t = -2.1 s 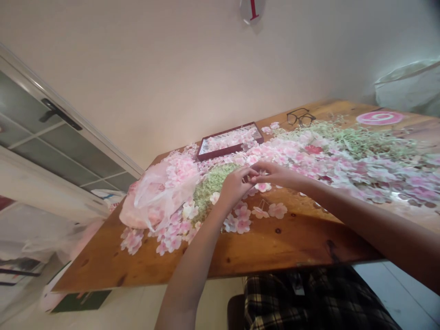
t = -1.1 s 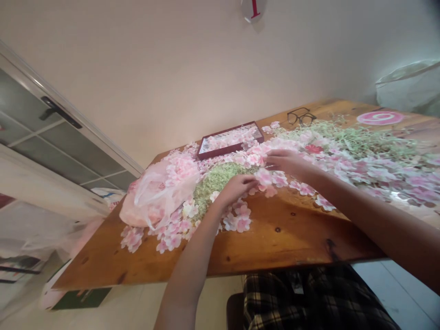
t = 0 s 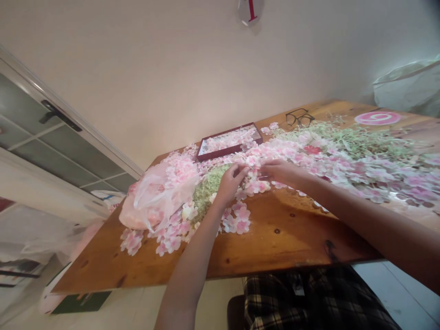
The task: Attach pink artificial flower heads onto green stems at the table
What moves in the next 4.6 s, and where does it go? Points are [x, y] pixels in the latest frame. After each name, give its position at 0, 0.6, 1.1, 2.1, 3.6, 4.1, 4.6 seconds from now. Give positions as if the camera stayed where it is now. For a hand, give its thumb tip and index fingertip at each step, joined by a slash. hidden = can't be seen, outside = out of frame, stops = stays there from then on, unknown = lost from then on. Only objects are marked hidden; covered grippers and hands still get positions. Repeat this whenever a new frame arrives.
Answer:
green stem with two pink blossoms: [247, 172] [249, 166] [251, 167] [253, 170] [251, 169] [245, 168] [250, 164]
right hand: [259, 168]/[261, 171] [259, 164]/[261, 167] [255, 169]/[258, 173] [258, 168]/[261, 170] [258, 161]/[260, 167] [260, 155]/[259, 158] [258, 168]/[263, 172]

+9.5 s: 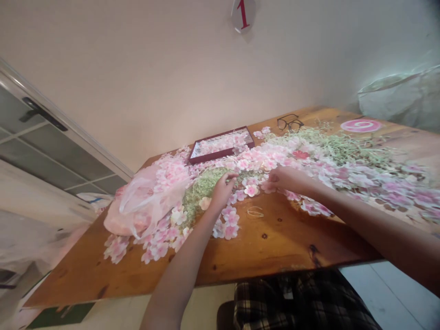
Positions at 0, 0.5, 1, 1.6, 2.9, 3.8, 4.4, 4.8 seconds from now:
left hand: [236, 179]/[239, 176] [256, 181]/[252, 179] [248, 173]/[246, 180] [241, 174]/[242, 173] [252, 177]/[251, 179] [229, 169]/[228, 172] [236, 171]/[235, 174] [242, 172]/[241, 174]
right hand: [269, 186]/[276, 190] [273, 178]/[271, 180] [274, 177]/[273, 178] [272, 175]/[267, 174] [258, 175]/[261, 182] [247, 186]/[244, 187] [243, 174]/[241, 173] [245, 173]/[246, 173]

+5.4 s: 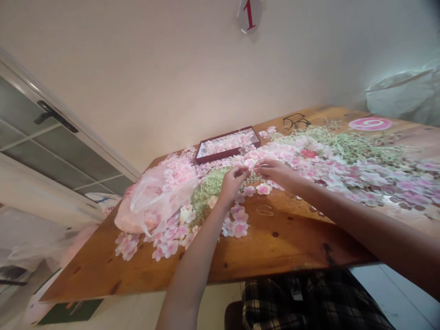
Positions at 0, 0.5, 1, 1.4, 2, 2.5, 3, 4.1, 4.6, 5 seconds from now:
thin forked green stem: [265, 211] [265, 211] [265, 211] [250, 172] [252, 171] [255, 171] [255, 171] hidden hidden hidden
small pale pink blossom: hidden hidden hidden hidden hidden hidden hidden [267, 209] [258, 206] [258, 206]
left hand: [251, 171]/[251, 171] [253, 175]/[254, 174] [270, 208]/[274, 203] [250, 175]/[252, 175] [252, 172]/[252, 174] [252, 169]/[253, 171] [253, 170]/[252, 172] [268, 206]/[269, 207] [258, 189]/[258, 196] [258, 189]/[257, 196]
right hand: [255, 169]/[255, 170] [254, 174]/[260, 177] [261, 166]/[265, 168] [257, 169]/[261, 173] [256, 171]/[261, 174] [257, 167]/[261, 172] [257, 168]/[262, 173] [279, 158]/[280, 157] [287, 151]/[286, 153] [275, 165]/[278, 160]

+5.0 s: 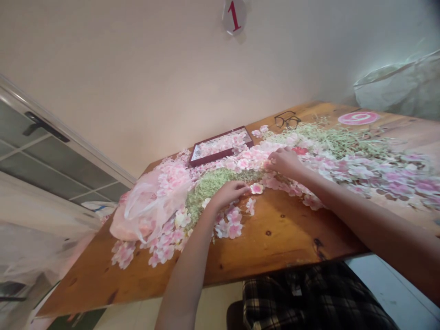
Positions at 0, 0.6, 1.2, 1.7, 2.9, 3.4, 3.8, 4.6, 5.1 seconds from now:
left hand: [250, 189]/[250, 196] [251, 175]/[242, 170] [243, 174]/[243, 174] [242, 170]/[240, 171] [242, 166]/[249, 173] [245, 169]/[247, 163] [247, 170]/[246, 162] [245, 173]/[239, 170] [244, 172]/[238, 176]
right hand: [267, 164]/[270, 159] [245, 171]/[251, 174] [247, 172]/[251, 175] [245, 174]/[248, 174] [245, 176]/[249, 185] [245, 167]/[250, 177] [245, 164]/[252, 178] [244, 170]/[249, 174] [243, 177]/[245, 178]

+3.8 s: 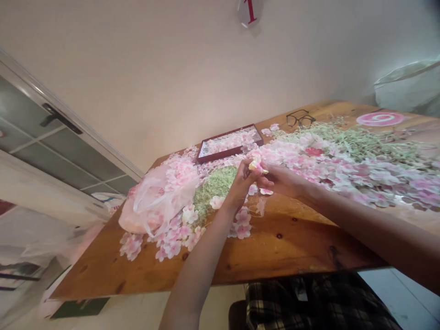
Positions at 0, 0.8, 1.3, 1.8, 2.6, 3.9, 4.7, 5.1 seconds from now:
pink and cream flower sprig: [257, 166] [254, 169] [254, 167] [257, 173] [236, 165] [243, 170] [254, 174] [249, 174]
left hand: [261, 169]/[259, 161] [257, 172]/[251, 169] [256, 171]/[249, 175] [255, 169]/[251, 169] [241, 163]/[240, 165] [244, 169]/[243, 170] [256, 174]/[249, 179] [247, 171]/[247, 172]
right hand: [259, 163]/[265, 178] [257, 169]/[261, 173] [255, 176]/[256, 177] [260, 174]/[260, 172] [272, 165]/[273, 167] [268, 167]/[271, 168] [257, 174]/[261, 178] [268, 172]/[273, 175]

